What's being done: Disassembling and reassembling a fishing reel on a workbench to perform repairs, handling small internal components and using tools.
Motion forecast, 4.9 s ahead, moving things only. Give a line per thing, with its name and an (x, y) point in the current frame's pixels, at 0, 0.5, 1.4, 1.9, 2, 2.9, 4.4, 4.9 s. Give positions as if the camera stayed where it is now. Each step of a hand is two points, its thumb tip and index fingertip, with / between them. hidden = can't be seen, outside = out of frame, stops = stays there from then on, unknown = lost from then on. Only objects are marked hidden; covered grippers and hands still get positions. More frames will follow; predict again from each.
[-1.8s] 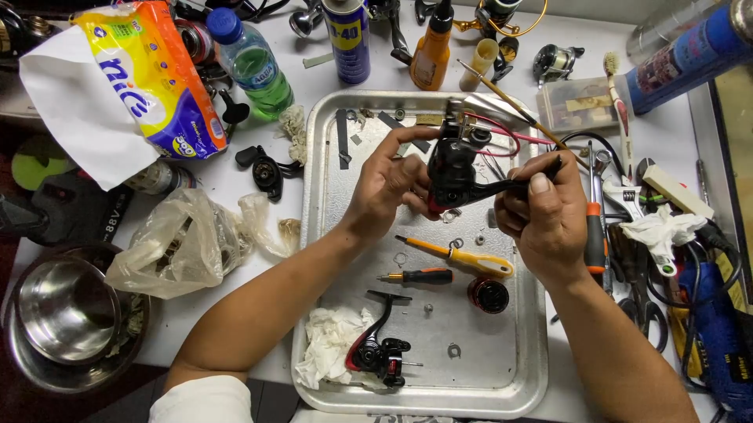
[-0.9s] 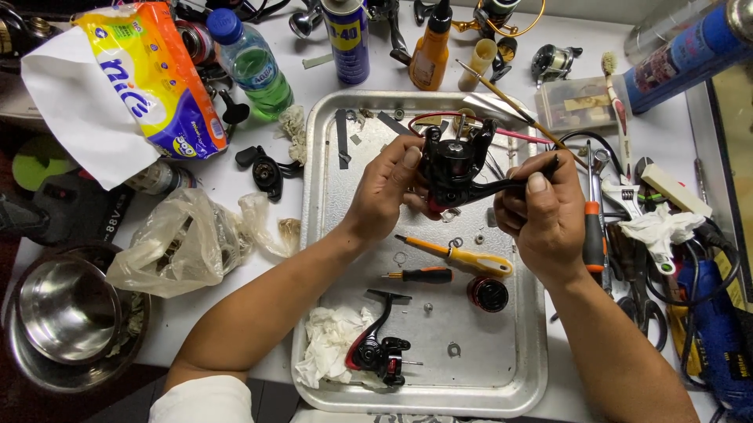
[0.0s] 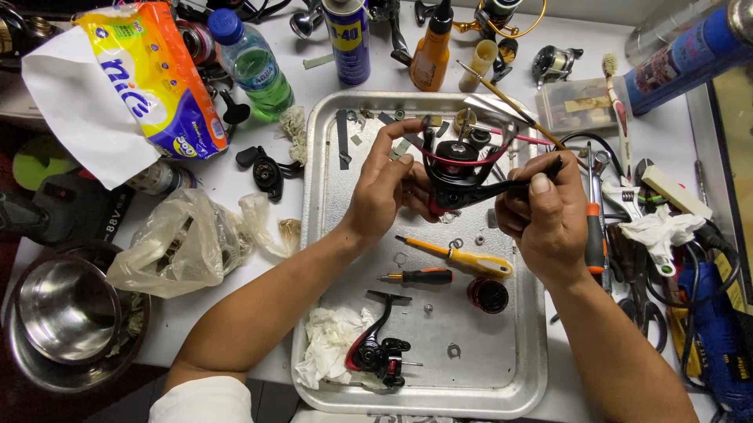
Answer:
black spinning reel with red bail wire: (454, 176) (454, 175) (457, 173) (456, 173) (455, 171) (447, 175) (439, 184) (444, 177)
left hand: (408, 155)/(423, 124) (441, 185)/(449, 151) (412, 164)/(424, 121) (407, 157)/(424, 124) (404, 149)/(435, 132) (416, 166)/(419, 121) (422, 166)/(426, 125) (400, 149)/(429, 125)
right hand: (544, 179)/(526, 177) (536, 180)/(519, 175) (544, 174)/(527, 172) (545, 179)/(528, 174) (542, 180)/(527, 174) (534, 179)/(516, 174) (526, 191)/(510, 185) (529, 185)/(515, 181)

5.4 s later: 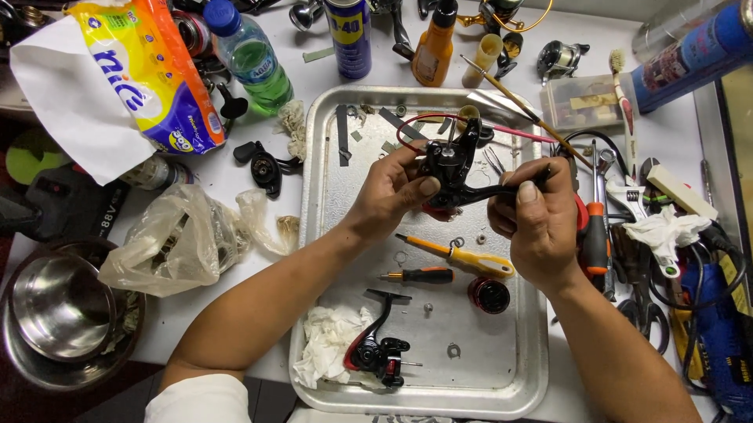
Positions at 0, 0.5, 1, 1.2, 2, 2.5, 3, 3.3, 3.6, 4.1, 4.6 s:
black spinning reel with red bail wire: (449, 174) (449, 177) (444, 170) (441, 172) (417, 186) (390, 212) (360, 213) (355, 206) (357, 208) (338, 201) (328, 196)
yellow screwdriver: (472, 257) (472, 257) (472, 257) (472, 257) (472, 257) (472, 257) (472, 257) (472, 257) (472, 257) (462, 257) (524, 225)
left hand: (430, 187)/(444, 154) (409, 162)/(419, 118) (446, 195)/(458, 164) (445, 190)/(453, 177) (427, 212)/(429, 158) (391, 226)/(394, 189) (362, 216)/(368, 200) (355, 203)/(367, 182) (358, 205)/(370, 184) (332, 187)/(352, 169) (313, 188)/(338, 162)
right hand: (531, 186)/(514, 181) (537, 184)/(519, 178) (531, 186)/(515, 178) (520, 191)/(503, 181) (514, 205)/(521, 215) (516, 208)/(517, 181) (507, 195)/(506, 180) (493, 206)/(494, 199) (498, 227)/(503, 219) (460, 261)/(472, 246) (521, 239)/(538, 222)

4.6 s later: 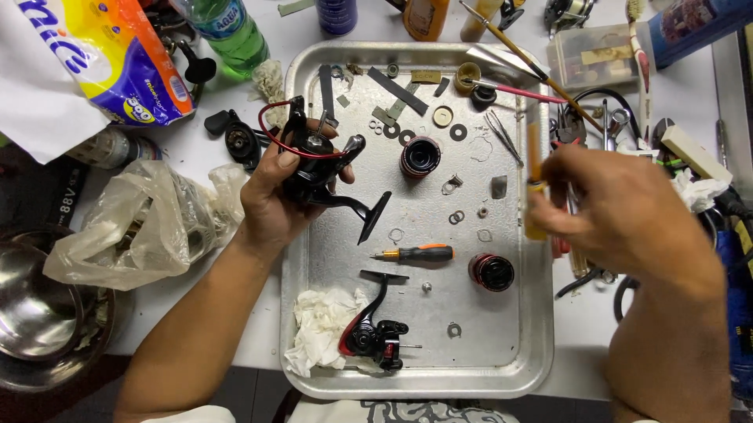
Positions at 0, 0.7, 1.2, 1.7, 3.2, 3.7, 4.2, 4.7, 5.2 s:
black spinning reel with red bail wire: (312, 168) (316, 169) (262, 154) (302, 177) (362, 211) (372, 213) (378, 208) (372, 181) (370, 188)
yellow screwdriver: (535, 194) (575, 253) stops
black and red reel spool: (419, 157) (419, 157) (408, 158) (334, 151) stops
small silver metal sleeve: (454, 181) (454, 181) hidden hidden (454, 181) (477, 179) (488, 194) (485, 182) (481, 191)
left hand: (293, 159)/(321, 127) (299, 162)/(330, 131) (224, 150)/(269, 112) (271, 175)/(322, 142) (351, 211)/(384, 174) (365, 213)/(389, 184) (374, 213)/(390, 184) (387, 188)/(377, 167) (372, 185)/(381, 156)
right hand: (529, 210)/(548, 190) (542, 165)/(571, 160) (420, 184)/(408, 140) (371, 169)/(359, 105) (465, 181)/(465, 178) (489, 193)/(488, 186) (500, 197)/(496, 198) (492, 189)/(492, 186) (491, 197)/(488, 198)

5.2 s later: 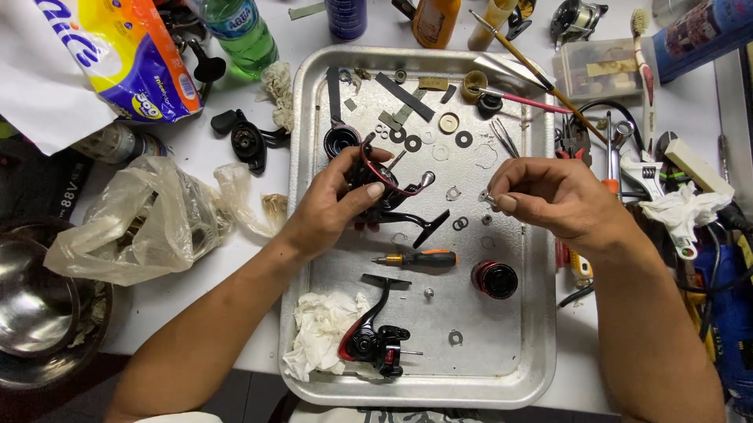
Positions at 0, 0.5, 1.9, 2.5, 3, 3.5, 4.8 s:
small silver metal sleeve: (487, 197) (472, 211) (437, 243) (432, 246) (426, 254) (418, 243) (418, 244)
left hand: (379, 188)/(387, 159) (382, 187)/(384, 153) (392, 194)/(370, 147) (424, 270)/(421, 225) (420, 256)/(424, 244) (416, 245)/(417, 236) (411, 250)/(410, 239)
right hand: (497, 203)/(494, 204) (481, 216)/(481, 219) (447, 250)/(450, 241) (444, 248)/(447, 252) (439, 258)/(439, 259) (427, 241)/(421, 237) (452, 229)/(436, 236)

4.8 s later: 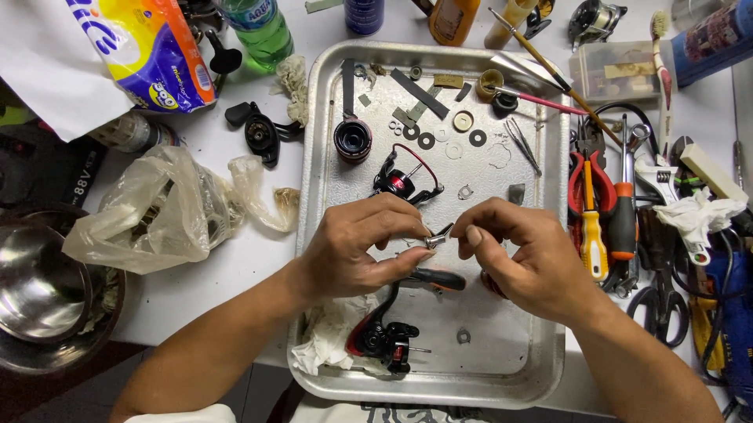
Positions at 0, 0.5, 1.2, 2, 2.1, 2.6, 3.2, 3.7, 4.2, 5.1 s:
black spinning reel with red bail wire: (397, 187) (397, 187) (397, 187) (396, 192) (396, 193) (402, 192) (410, 212) (413, 228) (423, 232) (422, 229)
small silver metal sleeve: (435, 241) (434, 247) (436, 239) (494, 182) (493, 182) (493, 186) (507, 198) (493, 213) (486, 216) (483, 212)
left hand: (428, 247)/(427, 236) (435, 249)/(435, 238) (430, 243)/(434, 234) (422, 211)/(374, 168) (426, 211)/(380, 162) (415, 212)/(386, 165) (407, 246)/(418, 164) (421, 265)/(440, 179) (417, 249)/(438, 183) (424, 247)/(442, 183)
right hand: (469, 227)/(452, 234) (446, 244)/(444, 248) (452, 240)/(441, 236) (504, 187)/(506, 186) (503, 187)/(505, 187) (503, 189)/(503, 189) (522, 201)/(517, 199) (506, 216)/(504, 215) (500, 218)/(499, 219) (496, 216)/(494, 215)

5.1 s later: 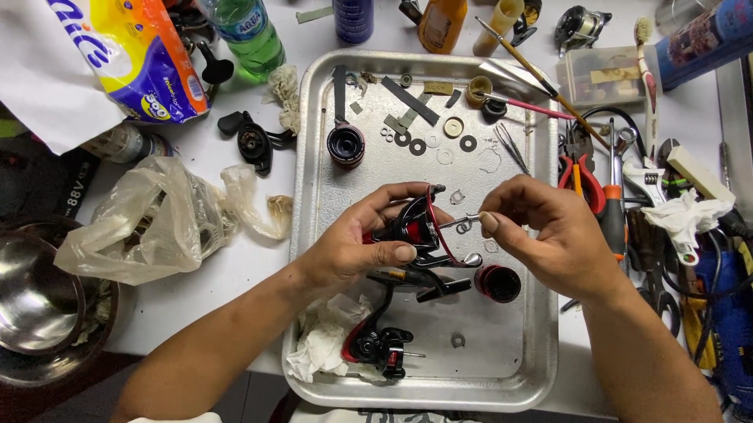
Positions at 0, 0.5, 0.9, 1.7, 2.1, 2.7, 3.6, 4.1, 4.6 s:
black spinning reel with red bail wire: (409, 236) (412, 242) (412, 241) (413, 240) (413, 239) (400, 210) (399, 210) (408, 220) (413, 231)
small silver metal sleeve: (472, 217) (458, 227) (454, 228) (449, 230) (449, 230) (429, 191) (428, 193) (440, 204) (446, 219)
left hand: (412, 253)/(430, 190) (404, 246)/(436, 192) (400, 254)/(430, 186) (410, 248)/(429, 180) (408, 247)/(427, 180) (389, 216)/(403, 146) (387, 217)/(404, 149) (397, 229)/(413, 158) (400, 240)/(424, 168)
right hand: (483, 221)/(482, 220) (467, 227)/(465, 226) (467, 228)/(463, 227) (462, 231)/(458, 229) (463, 229)/(459, 227) (545, 147)/(545, 150) (493, 207)/(503, 210) (496, 212)/(502, 200) (492, 230)/(495, 227)

